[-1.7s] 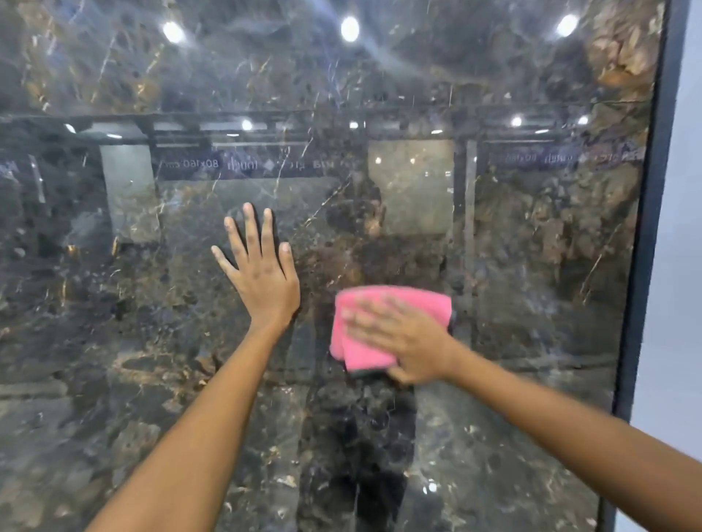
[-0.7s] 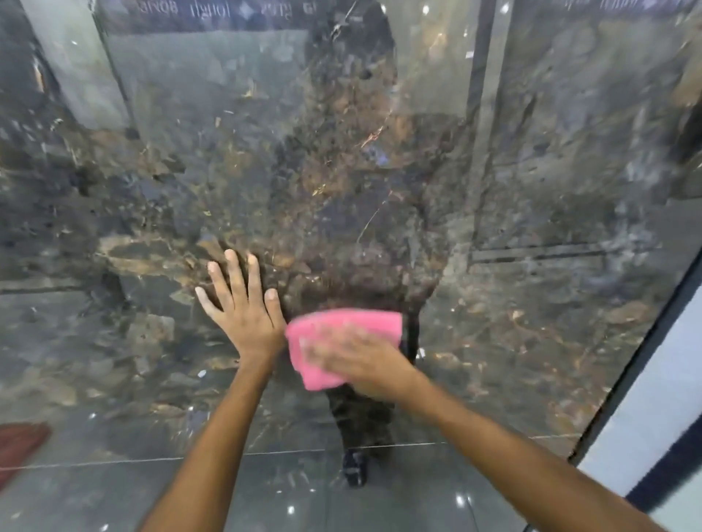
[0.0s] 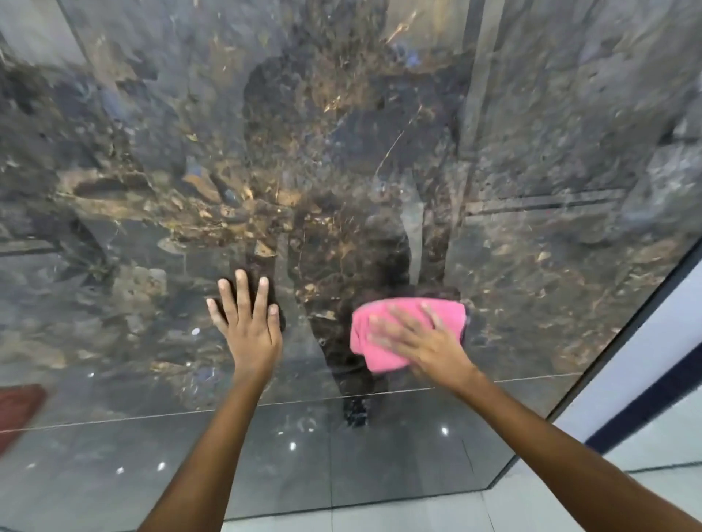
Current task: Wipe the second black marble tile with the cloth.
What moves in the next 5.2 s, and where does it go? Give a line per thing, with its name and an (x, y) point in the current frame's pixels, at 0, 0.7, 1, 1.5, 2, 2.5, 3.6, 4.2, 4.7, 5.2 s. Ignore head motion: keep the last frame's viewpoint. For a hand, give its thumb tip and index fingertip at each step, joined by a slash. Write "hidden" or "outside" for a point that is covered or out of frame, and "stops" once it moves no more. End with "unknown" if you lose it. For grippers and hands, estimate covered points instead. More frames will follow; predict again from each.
pink cloth with black edge: (404, 330) (350, 390) (429, 335) (487, 319) (487, 319) outside outside outside (681, 245) (579, 315)
left hand: (271, 297)/(260, 265) (272, 302)/(260, 272) (269, 302)/(257, 272) (357, 289)/(347, 257) (361, 289)/(348, 259) (433, 84)/(410, 28) outside outside (484, 182)/(470, 134) (480, 183)/(462, 138)
right hand: (407, 328)/(363, 310) (376, 392)/(334, 398) (426, 348)/(400, 332) (485, 329)/(456, 313) (485, 318)/(471, 295) outside outside outside (626, 265)/(670, 211) (569, 323)/(559, 304)

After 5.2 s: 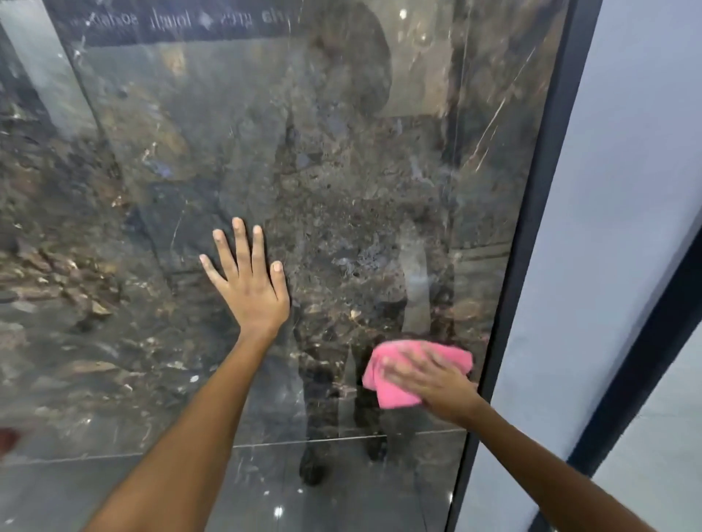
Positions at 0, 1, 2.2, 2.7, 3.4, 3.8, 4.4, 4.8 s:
pink cloth with black edge: (415, 370) (463, 366) (351, 428) (335, 418) (256, 429) (146, 498) outside outside
left hand: (271, 255)/(248, 220) (291, 342)/(275, 316) (110, 376)/(95, 348) (106, 381)/(86, 356) (113, 387)/(98, 360) (2, 524)/(19, 517) outside outside
right hand: (417, 377)/(384, 358) (439, 373)/(476, 368) (330, 418)/(355, 427) (318, 412)/(350, 428) (235, 431)/(277, 431) (126, 516)/(153, 490) outside outside

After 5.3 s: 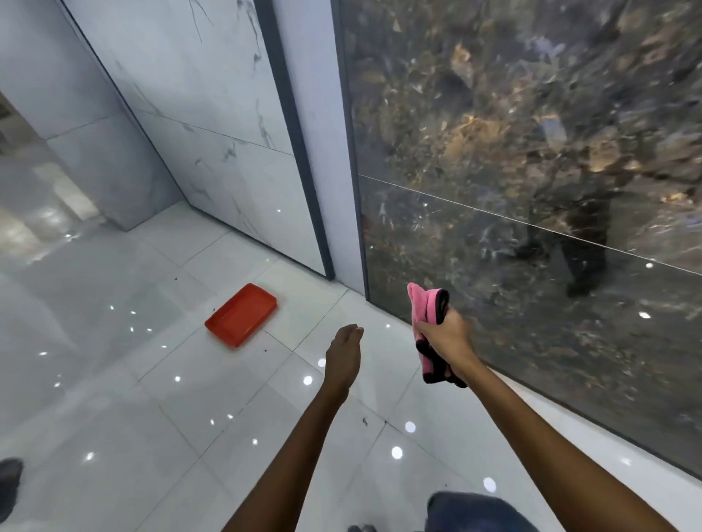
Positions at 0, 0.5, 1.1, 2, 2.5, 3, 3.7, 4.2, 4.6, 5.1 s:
pink cloth with black edge: (430, 327) (380, 268) (397, 212) (418, 221) (407, 218) (396, 221) (389, 219) (395, 228) (406, 258) (401, 267)
left hand: (357, 330)/(358, 325) (329, 253)/(329, 253) (358, 184)/(360, 168) (371, 176)/(372, 163) (371, 176)/(373, 163) (372, 176)/(373, 164) (367, 173)/(373, 163) (366, 173)/(372, 164) (370, 210)/(371, 198) (370, 209)/(371, 198)
right hand: (422, 328)/(423, 318) (375, 265)/(376, 259) (390, 219)/(405, 206) (413, 227)/(409, 208) (405, 232)/(392, 214) (394, 229)/(384, 210) (394, 220)/(380, 205) (401, 237)/(381, 226) (411, 266)/(391, 251) (407, 271)/(390, 258)

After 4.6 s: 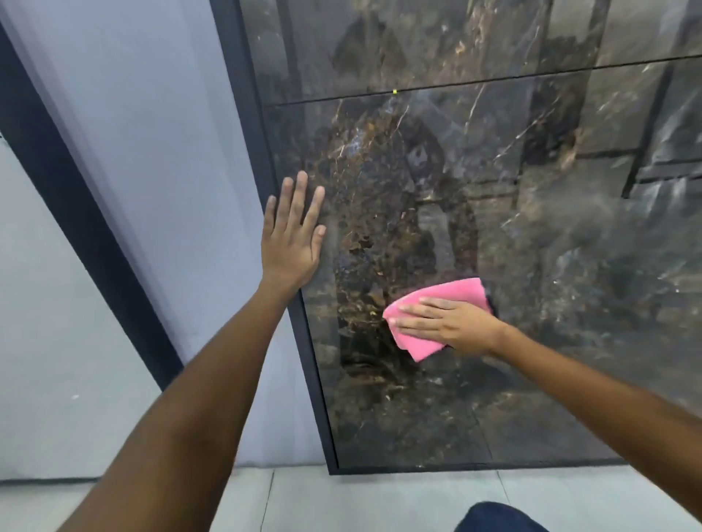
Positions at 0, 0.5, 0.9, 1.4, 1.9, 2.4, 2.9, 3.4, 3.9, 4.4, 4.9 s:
pink cloth with black edge: (435, 315) (429, 344) (429, 294) (442, 345) (362, 396) (383, 438) (450, 438) (377, 429) (406, 414) (494, 223) (521, 135)
left hand: (316, 221)/(313, 184) (315, 222)/(312, 185) (315, 222)/(313, 185) (335, 287)/(331, 255) (332, 299)/(330, 270) (329, 296)/(326, 267) (353, 357)/(347, 330) (352, 363)/(349, 340) (352, 361)/(349, 340) (361, 224)/(339, 192) (377, 207)/(351, 170)
right hand: (450, 330)/(397, 313) (438, 348)/(397, 335) (419, 328)/(395, 300) (421, 361)/(416, 328) (384, 403)/(350, 397) (398, 440)/(363, 443) (456, 425)/(418, 421) (383, 436)/(357, 434) (415, 407)/(387, 401) (479, 257)/(483, 200) (488, 185)/(502, 104)

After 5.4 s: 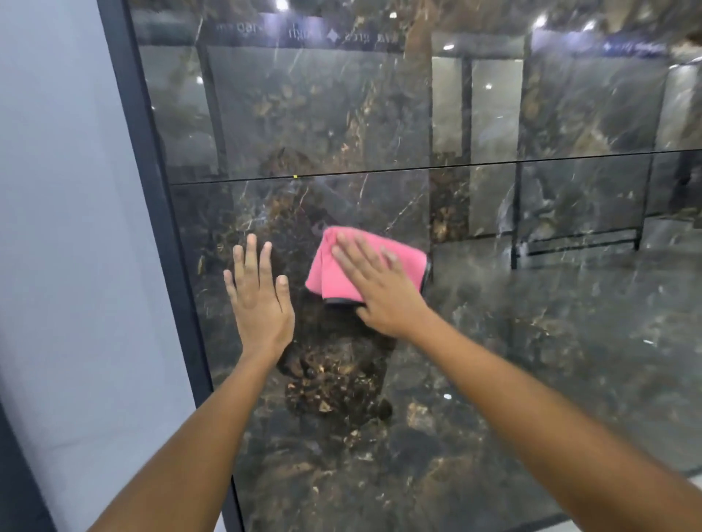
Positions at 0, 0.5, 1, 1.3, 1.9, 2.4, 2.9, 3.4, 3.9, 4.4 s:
pink cloth with black edge: (364, 267) (485, 183) (399, 253) (428, 306) (471, 280) (434, 326) (440, 371) (398, 429) (469, 402) (429, 523)
left hand: (277, 274)/(259, 242) (322, 265)/(297, 235) (324, 266)/(297, 240) (322, 267)/(299, 239) (323, 270)/(300, 242) (321, 380)/(312, 349) (318, 385)/(310, 355) (329, 402)/(313, 373) (363, 423)/(362, 396) (364, 431)/(361, 404)
right hand: (360, 305)/(336, 245) (457, 213)/(471, 163) (401, 285)/(372, 245) (444, 311)/(408, 286) (460, 309)/(466, 270) (427, 352)/(420, 311) (435, 393)/(421, 369) (401, 445)/(368, 428) (454, 423)/(446, 401) (434, 522)/outside

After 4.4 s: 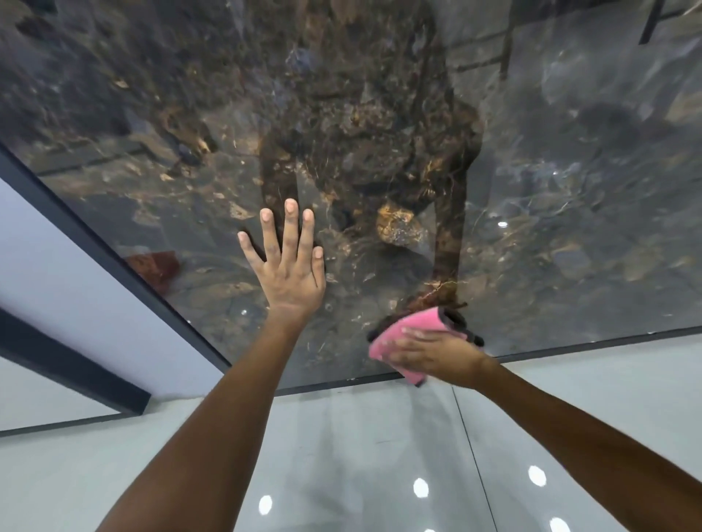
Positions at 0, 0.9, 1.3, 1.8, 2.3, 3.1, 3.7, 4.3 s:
pink cloth with black edge: (419, 343) (420, 267) (440, 76) outside outside hidden (523, 46) (582, 202)
left hand: (313, 246)/(299, 208) (321, 252)/(310, 216) outside outside outside outside outside (377, 101)/(331, 40)
right hand: (426, 343)/(379, 350) (436, 258)/(382, 250) (471, 96)/(398, 18) (493, 14)/outside outside unknown

